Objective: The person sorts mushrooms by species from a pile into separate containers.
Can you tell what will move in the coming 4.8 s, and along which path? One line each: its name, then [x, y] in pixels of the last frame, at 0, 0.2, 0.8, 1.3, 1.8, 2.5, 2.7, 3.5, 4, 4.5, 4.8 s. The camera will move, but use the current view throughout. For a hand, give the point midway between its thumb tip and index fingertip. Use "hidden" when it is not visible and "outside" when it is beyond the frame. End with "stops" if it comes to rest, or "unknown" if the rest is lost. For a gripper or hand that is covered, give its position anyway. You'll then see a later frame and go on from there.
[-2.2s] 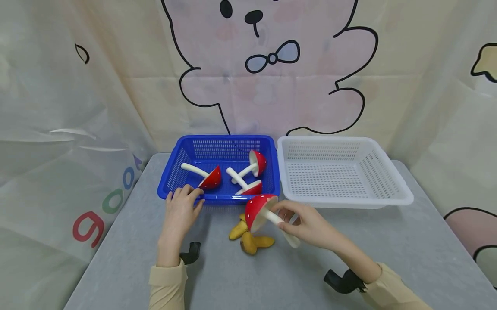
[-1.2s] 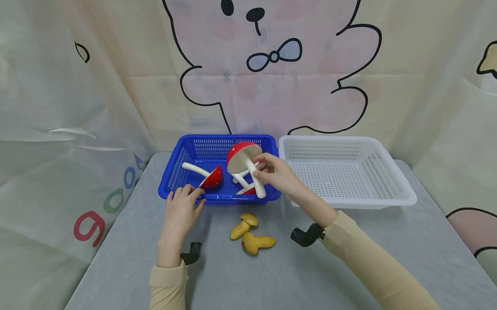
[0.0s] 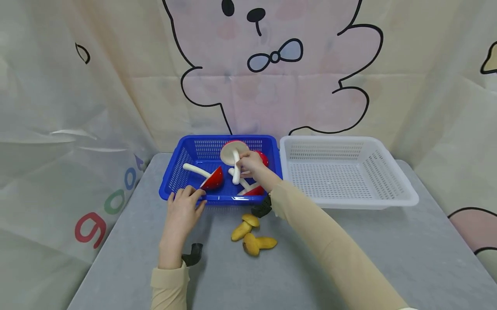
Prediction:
left hand: [208, 199] [208, 200] [208, 200] [208, 200] [208, 200] [208, 200] [208, 200] [230, 203] [246, 216] [254, 230] [254, 232]
right hand: [240, 160] [241, 161] [242, 165] [246, 163] [257, 162] [276, 167] [279, 170] [307, 189] [334, 199] [357, 201] [367, 202]

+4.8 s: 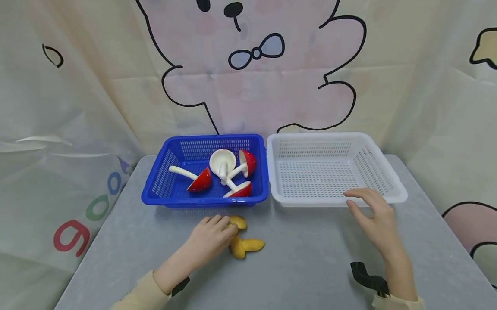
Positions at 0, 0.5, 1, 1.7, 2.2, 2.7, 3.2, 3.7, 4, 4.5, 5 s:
small yellow mushroom: [236, 225] [236, 226] [235, 227] [235, 227] [234, 222] [239, 219] [250, 214] [264, 209] [273, 206] [284, 196] [296, 182]
left hand: [237, 235] [241, 230] [241, 231] [239, 230] [237, 228] [245, 227] [256, 225] [271, 221] [279, 219] [291, 205] [300, 189]
right hand: [352, 201] [361, 201] [363, 203] stops

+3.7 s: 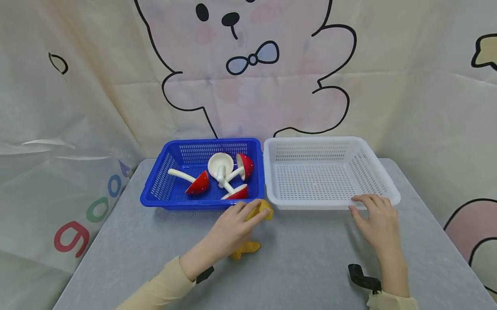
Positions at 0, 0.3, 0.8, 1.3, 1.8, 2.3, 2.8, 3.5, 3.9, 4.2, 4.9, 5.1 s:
small yellow mushroom: [259, 211] [268, 208] [279, 198] [290, 184] [297, 171] [304, 172] [311, 179] [318, 190] stops
left hand: [266, 222] [274, 220] [285, 206] [294, 191] [301, 178] [307, 178] [314, 184] [311, 184] [314, 189] [312, 191] [298, 208] [294, 216]

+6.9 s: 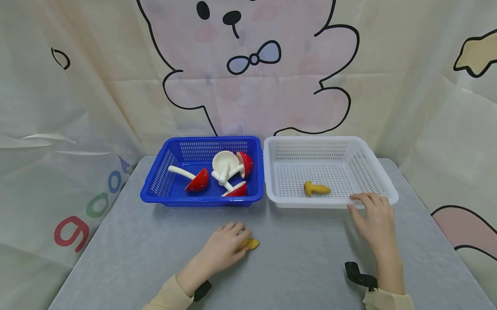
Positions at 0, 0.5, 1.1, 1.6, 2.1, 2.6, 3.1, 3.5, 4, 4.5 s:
yellow mushroom with dark-tipped cap: [246, 245] [245, 245] [245, 245] [251, 239] [260, 233] [271, 221] [286, 204] [295, 189] [302, 180] [307, 176]
left hand: [254, 244] [252, 249] [250, 252] [256, 245] [265, 241] [276, 232] [289, 213] [298, 199] [306, 187] [311, 183]

